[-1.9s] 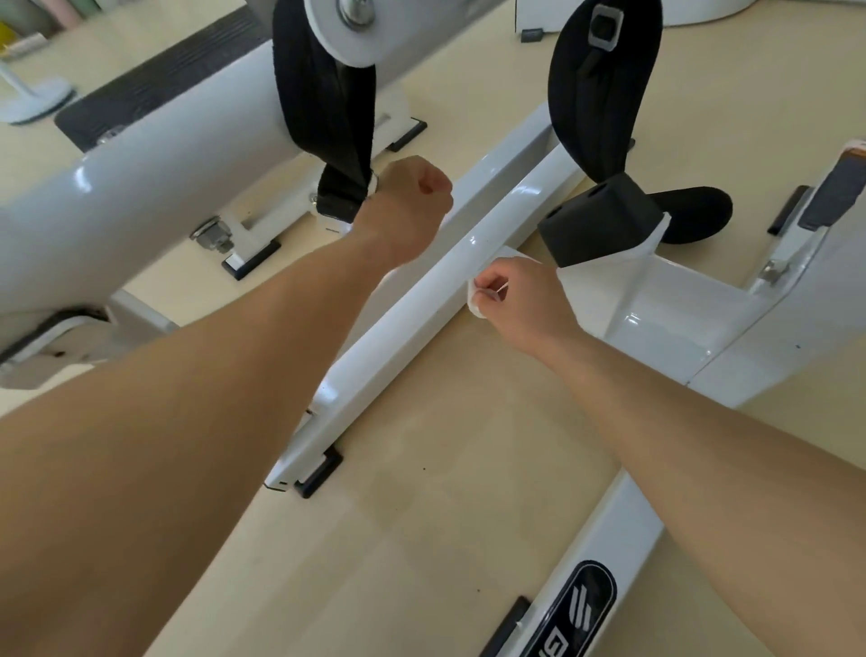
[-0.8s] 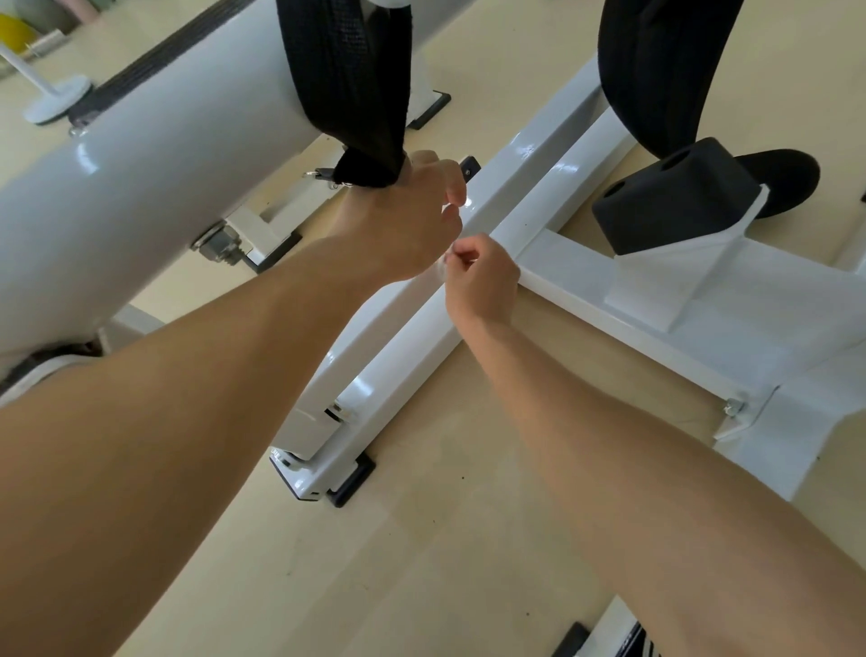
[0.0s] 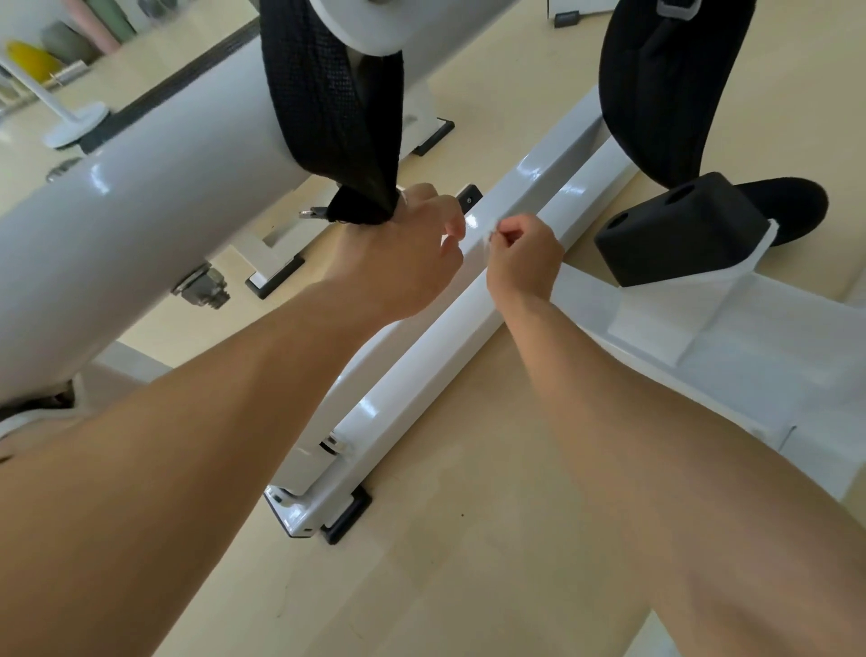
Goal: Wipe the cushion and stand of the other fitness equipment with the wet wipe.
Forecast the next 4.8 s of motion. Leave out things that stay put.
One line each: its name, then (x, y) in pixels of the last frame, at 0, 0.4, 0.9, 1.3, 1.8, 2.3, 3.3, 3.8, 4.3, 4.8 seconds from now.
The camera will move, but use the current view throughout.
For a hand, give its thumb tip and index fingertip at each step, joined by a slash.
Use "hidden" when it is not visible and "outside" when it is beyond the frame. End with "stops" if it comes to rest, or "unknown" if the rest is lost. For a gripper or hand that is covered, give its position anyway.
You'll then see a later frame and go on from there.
white wet wipe: (489, 244) (466, 283) (578, 303) (652, 285) (723, 370) hidden hidden hidden hidden hidden
left hand: (450, 232)/(454, 226) (453, 248)/(460, 247) (502, 292)/(507, 293) (562, 314)/(567, 315) (560, 388)/(572, 382) unknown
right hand: (503, 231)/(489, 232) (471, 275)/(469, 290) (590, 291)/(583, 285) (682, 271)/(661, 274) (763, 343)/(738, 350) unknown

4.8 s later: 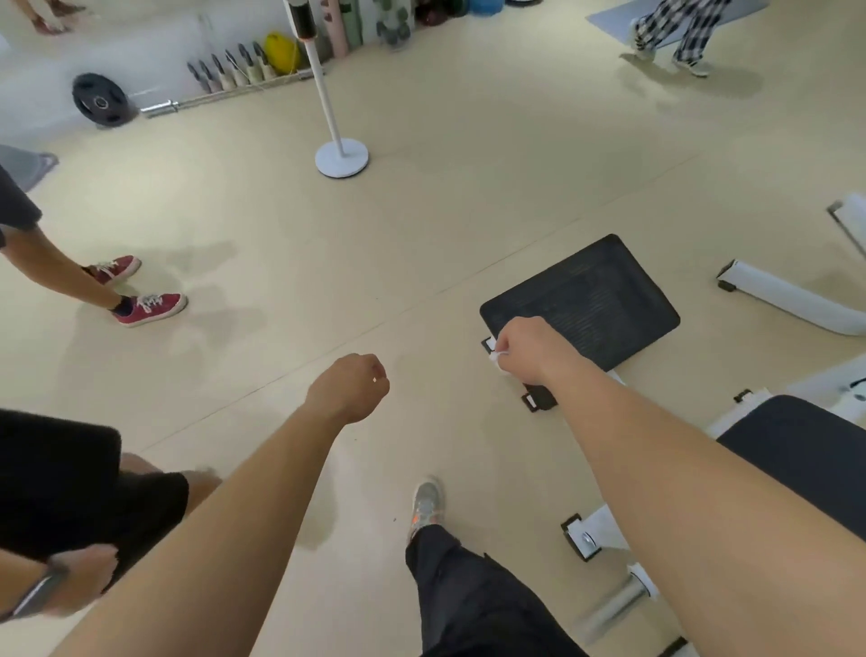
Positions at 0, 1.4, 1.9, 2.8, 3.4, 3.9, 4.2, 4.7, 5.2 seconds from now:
white wet wipe: (497, 358) (674, 59) (798, 59) outside outside outside outside outside outside
left hand: (379, 378)/(381, 379) (620, 33)/(618, 42) (760, 31)/(756, 41) outside outside outside outside outside outside
right hand: (506, 356)/(517, 369) (680, 57)/(677, 66) (800, 55)/(800, 64) outside outside outside outside outside outside

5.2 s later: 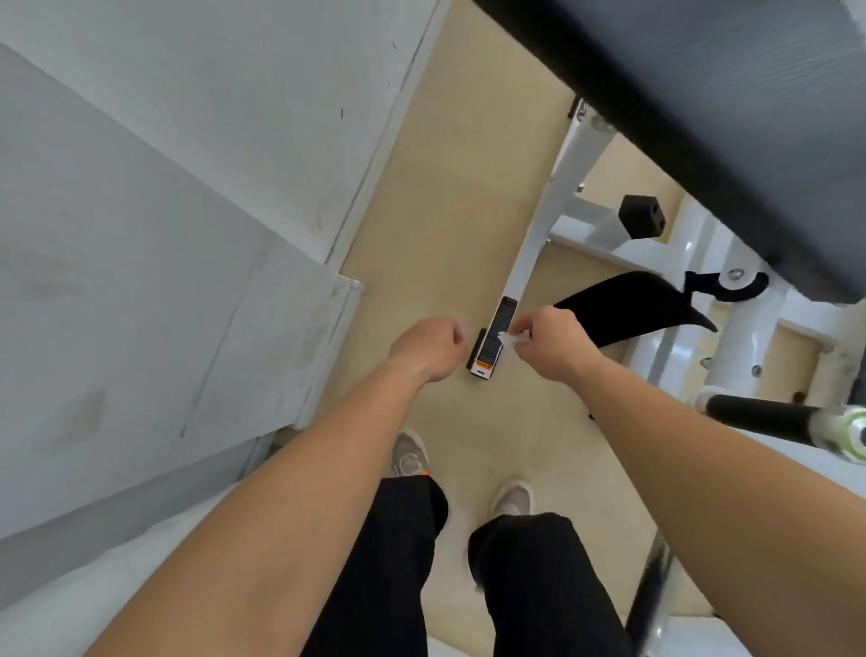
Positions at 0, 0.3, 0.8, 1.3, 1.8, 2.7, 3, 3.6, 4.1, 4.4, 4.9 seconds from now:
white wet wipe: (513, 339) (496, 321) (514, 298) (505, 315) (507, 309) (499, 309) (498, 315) (526, 266) (531, 250) (537, 235) (529, 263)
left hand: (459, 342)/(462, 344) (458, 328)/(458, 324) (503, 302)/(508, 279) (487, 340)/(494, 323) (490, 334)/(499, 315) (491, 338)/(494, 316) (488, 338)/(492, 320) (523, 283)/(522, 260) (528, 268)/(526, 244) (532, 246)/(534, 225) (529, 259)/(528, 258)
right hand: (519, 337)/(520, 340) (503, 319)/(494, 316) (510, 294)/(509, 292) (505, 341)/(500, 324) (505, 342)/(506, 316) (505, 331)/(501, 315) (505, 319)/(503, 312) (525, 284)/(530, 260) (534, 262)/(534, 240) (540, 250)/(540, 230) (529, 265)/(528, 263)

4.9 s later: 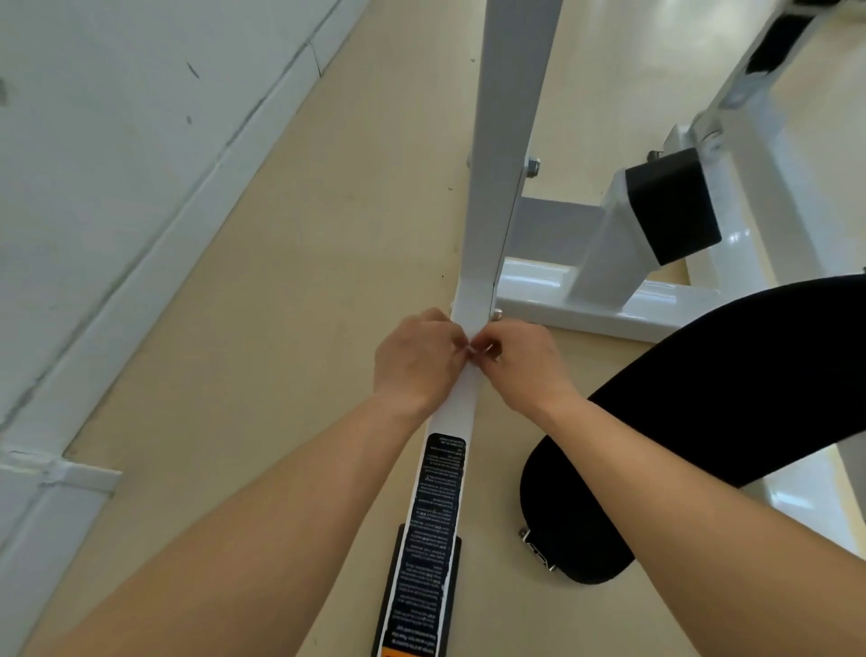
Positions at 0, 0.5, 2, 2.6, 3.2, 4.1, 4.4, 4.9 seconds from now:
white wet wipe: (470, 350) (507, 130) outside (493, 54) outside outside outside (519, 4)
left hand: (466, 339)/(465, 340) (487, 117)/(483, 118) outside outside outside outside outside (498, 4)/(507, 33)
right hand: (470, 352)/(468, 350) (519, 122)/(520, 112) outside (536, 90)/(540, 100) outside outside outside (561, 19)/outside

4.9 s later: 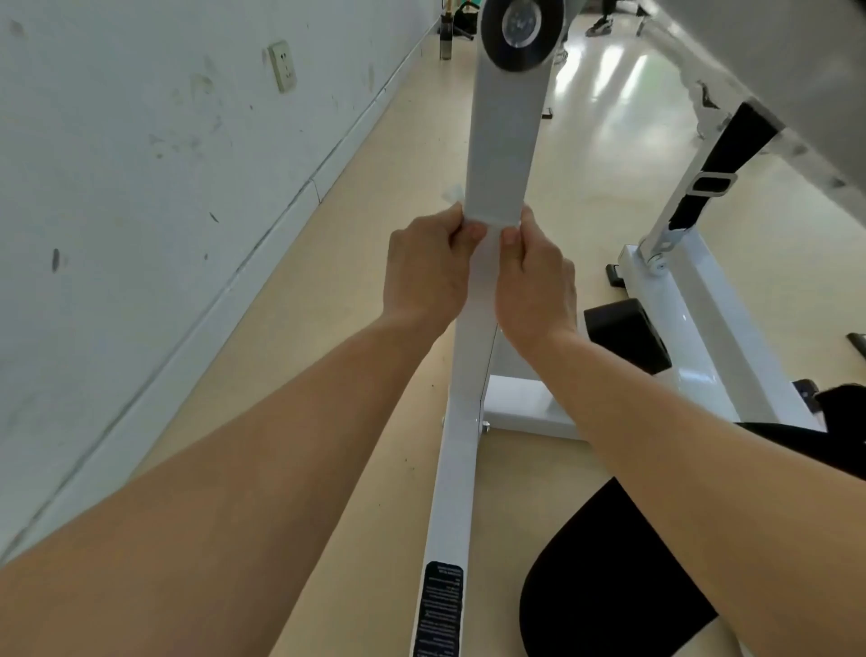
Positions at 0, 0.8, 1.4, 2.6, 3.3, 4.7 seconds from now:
white wet wipe: (487, 217) (446, 248) (477, 315) (466, 360) (461, 384) (528, 433)
left hand: (472, 220)/(479, 233) (463, 268)/(472, 276) (466, 309)/(467, 331) (457, 350)/(460, 351) (458, 380)/(458, 379) (487, 447)/(494, 431)
right hand: (519, 229)/(501, 209) (499, 277)/(505, 249) (491, 313)/(496, 299) (481, 358)/(481, 370) (477, 383)/(481, 397) (531, 434)/(535, 428)

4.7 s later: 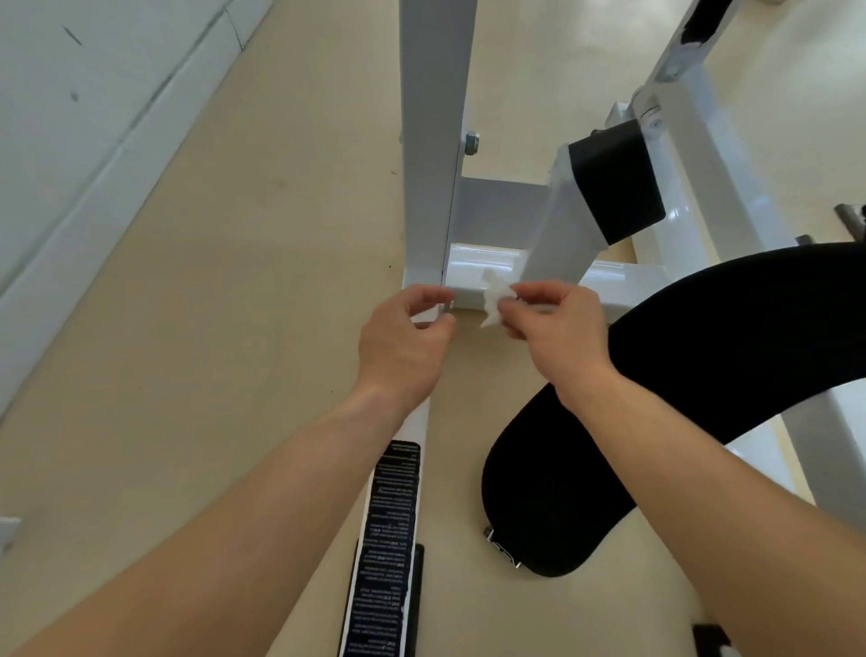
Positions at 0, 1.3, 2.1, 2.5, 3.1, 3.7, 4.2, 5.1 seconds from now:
white wet wipe: (495, 298) (467, 230) (469, 265) (502, 196) (519, 186) (506, 228) (529, 235) (557, 195)
left hand: (446, 314)/(455, 295) (335, 336)/(338, 326) (460, 263)/(465, 247) (504, 199)/(498, 204) (518, 184)/(518, 190) (497, 221)/(500, 227) (521, 231)/(525, 240) (566, 204)/(554, 199)
right hand: (499, 299)/(504, 291) (473, 224)/(480, 220) (474, 266)/(482, 262) (557, 258)/(553, 234) (577, 267)/(566, 251) (566, 287)/(553, 273) (562, 298)/(549, 285) (642, 147)/(648, 118)

